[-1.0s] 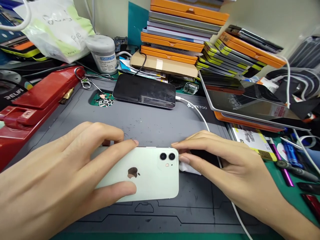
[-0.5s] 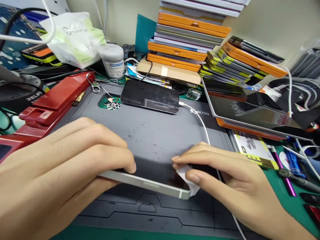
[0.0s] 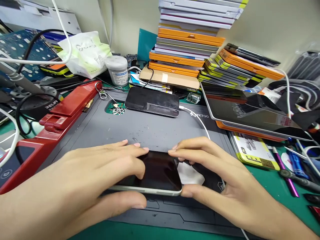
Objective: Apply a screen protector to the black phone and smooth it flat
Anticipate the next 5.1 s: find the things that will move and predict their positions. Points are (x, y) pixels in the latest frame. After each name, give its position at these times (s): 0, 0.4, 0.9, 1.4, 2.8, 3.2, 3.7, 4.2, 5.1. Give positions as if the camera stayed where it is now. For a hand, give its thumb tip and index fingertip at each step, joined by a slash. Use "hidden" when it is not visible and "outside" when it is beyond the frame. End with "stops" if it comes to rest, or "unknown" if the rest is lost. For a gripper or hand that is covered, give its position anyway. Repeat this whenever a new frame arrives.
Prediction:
mint-green iPhone with black screen: (146, 173) (141, 177) (154, 154) (152, 153) (147, 151) stops
right hand: (179, 184)/(168, 154) (169, 208)/(162, 154) (188, 163)/(182, 129) (188, 161)/(178, 144) (205, 181)/(182, 167) (203, 182)/(182, 168) (191, 177)/(182, 168) (197, 184)/(182, 172) (201, 180)/(179, 165)

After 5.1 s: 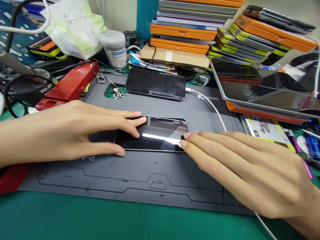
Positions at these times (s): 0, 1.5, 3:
left hand: (119, 148)/(138, 133) (123, 151)/(142, 129) (123, 142)/(143, 123)
right hand: (213, 162)/(188, 148) (229, 170)/(188, 143) (204, 139)/(194, 139)

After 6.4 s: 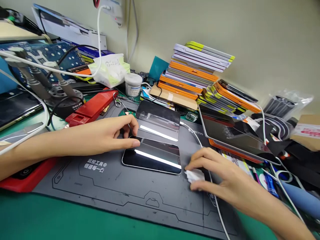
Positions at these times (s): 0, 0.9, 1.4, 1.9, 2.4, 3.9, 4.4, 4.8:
small white cleaning wipe: (195, 177) (176, 162) (174, 161) (173, 159) (172, 157) (145, 160) (159, 146) (165, 144)
left hand: (141, 143)/(134, 136) (137, 138)/(135, 136) (137, 136)/(135, 135) (138, 134)/(135, 135) (137, 136)/(133, 136) stops
right hand: (191, 180)/(188, 173) (182, 181)/(175, 172) unknown

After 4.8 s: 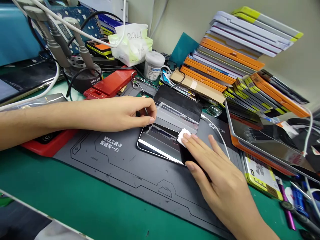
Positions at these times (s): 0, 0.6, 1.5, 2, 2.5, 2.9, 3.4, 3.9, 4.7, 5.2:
clear glass screen protector: (176, 117) (177, 117) (176, 115) (182, 109) (181, 105) (180, 110) (177, 107) (177, 111) (179, 119) (175, 114)
small white cleaning wipe: (184, 137) (177, 149) (162, 154) (155, 125) (145, 130) (135, 135) (147, 124) (169, 136) (196, 155) (175, 147)
left hand: (155, 122)/(151, 120) (150, 127)/(151, 122) (159, 117)/(147, 120) (167, 106)/(152, 112) (158, 97)/(150, 106) (157, 91)/(149, 103) (155, 96)/(143, 106) (154, 100)/(143, 109) (154, 112)/(144, 118) (153, 109)/(136, 113)
right hand: (188, 164)/(182, 140) (179, 188)/(173, 157) (168, 195)/(160, 161) (159, 156)/(151, 130) unknown

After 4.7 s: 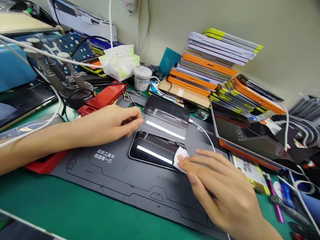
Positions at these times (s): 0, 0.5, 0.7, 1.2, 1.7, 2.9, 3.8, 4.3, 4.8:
clear glass screen protector: (166, 126) (159, 123) (155, 121) (153, 127) (149, 124) (162, 122) (153, 122) (166, 120) (169, 127)
small white cleaning wipe: (181, 159) (164, 152) (156, 137) (145, 152) (151, 139) (149, 144) (162, 157) (182, 156) (205, 161)
left hand: (142, 122)/(134, 128) (141, 119)/(126, 125) (139, 120)/(119, 118) (139, 125)/(119, 125) (138, 127)/(118, 127) (143, 127)/(123, 129) (142, 127)/(123, 134) (137, 117)/(142, 120) (145, 107)/(141, 109)
right hand: (195, 171)/(180, 167) (179, 171)/(163, 150) (167, 165)/(149, 145) (158, 175)/(143, 149) (162, 172)/(145, 146) (152, 163)/(145, 155) (172, 177)/(153, 160) (185, 166)/(176, 162) (210, 151)/(204, 157)

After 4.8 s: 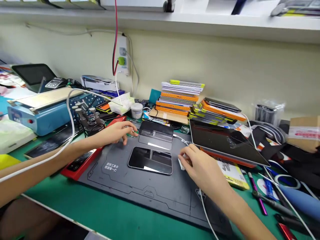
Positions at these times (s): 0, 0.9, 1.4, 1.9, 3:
clear glass screen protector: (155, 139) (154, 132) (147, 128) (146, 119) (155, 146)
small white cleaning wipe: (182, 161) (177, 161) (177, 161) (178, 160) (188, 145)
left hand: (137, 128)/(135, 130) (138, 125)/(143, 125) (130, 118)/(135, 116) (128, 116)/(135, 114) (134, 135)/(138, 135)
right hand: (183, 152)/(182, 158) (173, 147)/(175, 134) (177, 150)/(173, 136) (177, 163)/(173, 146) (184, 149)/(163, 149)

